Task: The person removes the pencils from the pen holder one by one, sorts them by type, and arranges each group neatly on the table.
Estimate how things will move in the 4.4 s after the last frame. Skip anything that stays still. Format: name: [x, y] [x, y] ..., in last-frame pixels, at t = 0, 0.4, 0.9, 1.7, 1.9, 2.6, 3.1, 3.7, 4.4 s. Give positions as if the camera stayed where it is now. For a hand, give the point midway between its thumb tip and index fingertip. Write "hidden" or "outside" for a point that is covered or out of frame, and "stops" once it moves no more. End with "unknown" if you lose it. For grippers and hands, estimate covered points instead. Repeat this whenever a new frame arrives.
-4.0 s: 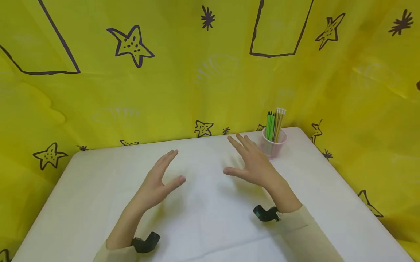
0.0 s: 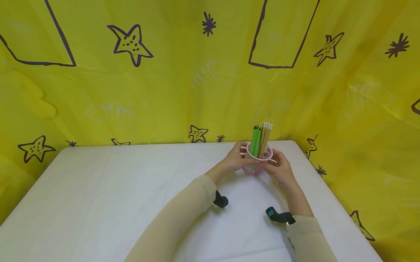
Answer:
pink pen holder: [257, 159] [252, 159] [244, 161] [232, 165] [229, 166] [220, 171] [208, 176] [191, 186] [183, 190]
left hand: [257, 153] [252, 154] [243, 156] [232, 160] [229, 162] [219, 166] [207, 172] [188, 181] [178, 185]
right hand: [268, 156] [263, 157] [255, 159] [242, 162] [240, 163] [230, 167] [220, 173] [205, 185] [199, 188]

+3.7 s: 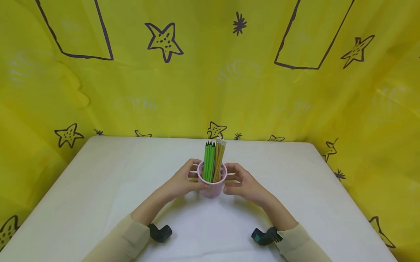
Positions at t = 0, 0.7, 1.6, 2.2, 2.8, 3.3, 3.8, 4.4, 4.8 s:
pink pen holder: [212, 180] [204, 183] [204, 185] [204, 186] [205, 182] stops
yellow pencil with eraser: hidden hidden hidden hidden [216, 168] [223, 164] [236, 154] [242, 157] [241, 162]
left hand: [209, 175] [199, 178] [201, 181] [204, 182] stops
right hand: [226, 180] [220, 182] [221, 184] [224, 169] [220, 165] [230, 159] [244, 145] [248, 145] [244, 150]

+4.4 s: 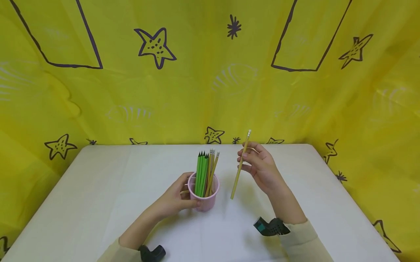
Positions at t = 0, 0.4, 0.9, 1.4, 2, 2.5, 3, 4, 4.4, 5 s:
yellow pencil with eraser: [241, 164] [240, 168] [235, 173] [234, 179] [231, 183] [230, 184] [230, 187] [230, 185] [234, 183] [233, 183]
right hand: [246, 151] [243, 155] [238, 161] [236, 165] [233, 168] [231, 169] [229, 173] [229, 172] [233, 170] [232, 166]

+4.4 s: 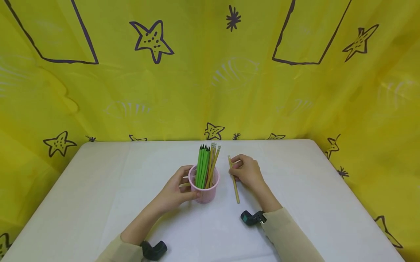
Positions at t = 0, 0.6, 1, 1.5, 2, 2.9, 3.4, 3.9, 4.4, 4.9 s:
yellow pencil with eraser: hidden hidden hidden [214, 166] [215, 167] [216, 166] [218, 164] [221, 160] [225, 156] [233, 152]
right hand: [233, 167] [232, 162] [222, 161] [217, 164] [217, 165] [220, 165] [222, 161] [226, 157] [232, 151] [242, 146]

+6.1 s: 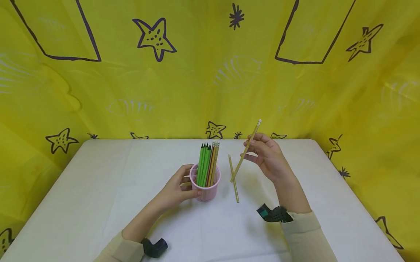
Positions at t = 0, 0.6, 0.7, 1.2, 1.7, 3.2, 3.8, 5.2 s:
yellow pencil with eraser: [246, 151] [247, 153] [247, 154] [246, 156] [244, 163] [239, 176] [235, 179] [235, 179]
right hand: [253, 141] [253, 144] [252, 144] [251, 146] [248, 152] [241, 165] [240, 163] [220, 161]

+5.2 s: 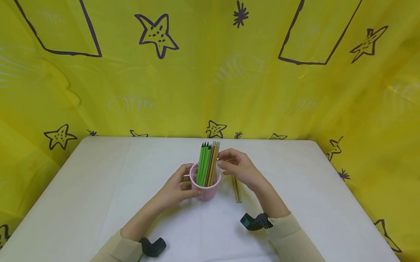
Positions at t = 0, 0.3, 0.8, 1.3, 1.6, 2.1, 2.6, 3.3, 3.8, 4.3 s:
yellow pencil with eraser: hidden [215, 164] [217, 164] [217, 164] [219, 164] [222, 161] [229, 156] [237, 149] [244, 146] [247, 145]
right hand: [220, 161] [219, 163] [219, 163] [220, 164] [223, 163] [227, 159] [236, 153] [245, 145] [250, 141] [253, 140]

